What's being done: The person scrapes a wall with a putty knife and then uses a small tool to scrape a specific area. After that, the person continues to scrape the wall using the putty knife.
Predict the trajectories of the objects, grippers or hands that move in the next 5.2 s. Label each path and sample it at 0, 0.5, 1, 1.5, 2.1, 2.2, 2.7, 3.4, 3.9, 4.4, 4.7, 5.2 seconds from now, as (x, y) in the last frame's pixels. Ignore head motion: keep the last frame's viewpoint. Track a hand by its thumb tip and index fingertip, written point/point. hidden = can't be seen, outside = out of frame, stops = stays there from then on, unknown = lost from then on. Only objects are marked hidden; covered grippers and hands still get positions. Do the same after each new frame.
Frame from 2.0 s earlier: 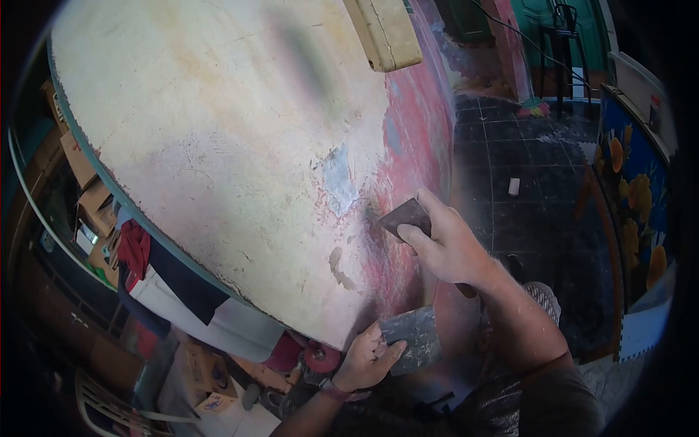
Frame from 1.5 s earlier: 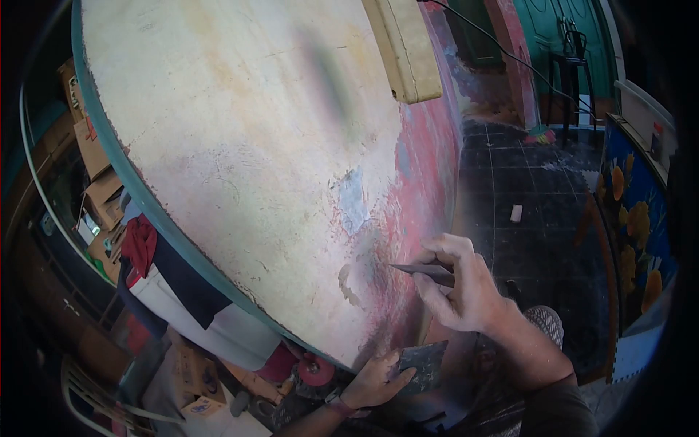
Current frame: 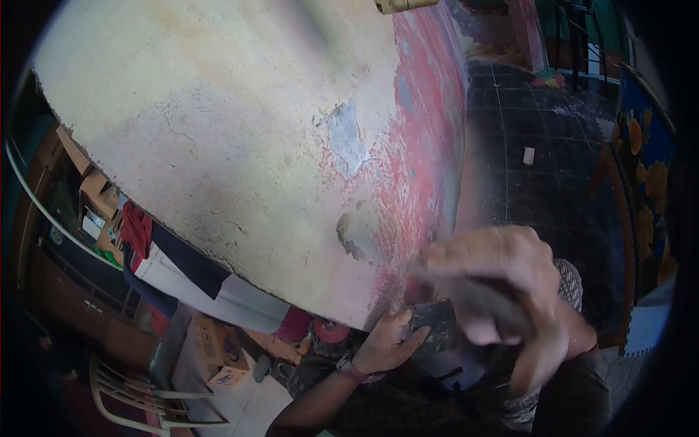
putty knife with pale orange handle: (486, 303) (446, 167) (418, 153) (402, 151) (394, 161) (393, 168) (391, 184) (393, 184) (391, 185) (391, 185) (392, 184) (388, 189)
dark stained rectangular scraper plate: (434, 327) (435, 345) (431, 353) (439, 350) stops
left hand: (425, 330)/(426, 313) (430, 347)/(426, 326) (422, 357)/(432, 340) (427, 353)/(433, 340) (429, 350)/(432, 341) (430, 350)/(433, 341) (427, 351)/(433, 339) (428, 351)/(435, 336) (428, 351)/(423, 347) stops
right hand: (457, 319)/(438, 246) (451, 122)/(446, 110) (424, 112)/(404, 119) (391, 143)/(403, 123) (383, 158)/(378, 140) (381, 168)/(379, 150) (378, 182)/(379, 167) (380, 180)/(383, 166) (380, 184)/(381, 168) (380, 183)/(381, 168) (381, 183)/(382, 168) (376, 187)/(376, 169)

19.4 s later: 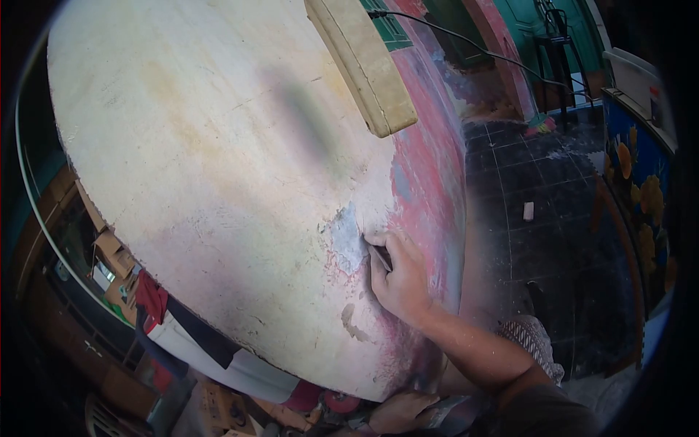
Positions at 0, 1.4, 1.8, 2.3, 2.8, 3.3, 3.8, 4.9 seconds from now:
putty knife with pale orange handle: (382, 257) (378, 266) (381, 254) (381, 262) (382, 258) (384, 266) (388, 267) (389, 277)
right hand: (373, 261)/(371, 242) (371, 263)/(368, 244) (372, 258)/(369, 240) (371, 262)/(368, 242) (371, 258)/(369, 240) (374, 265)/(372, 248) (380, 265)/(376, 252) (384, 270)/(382, 256)

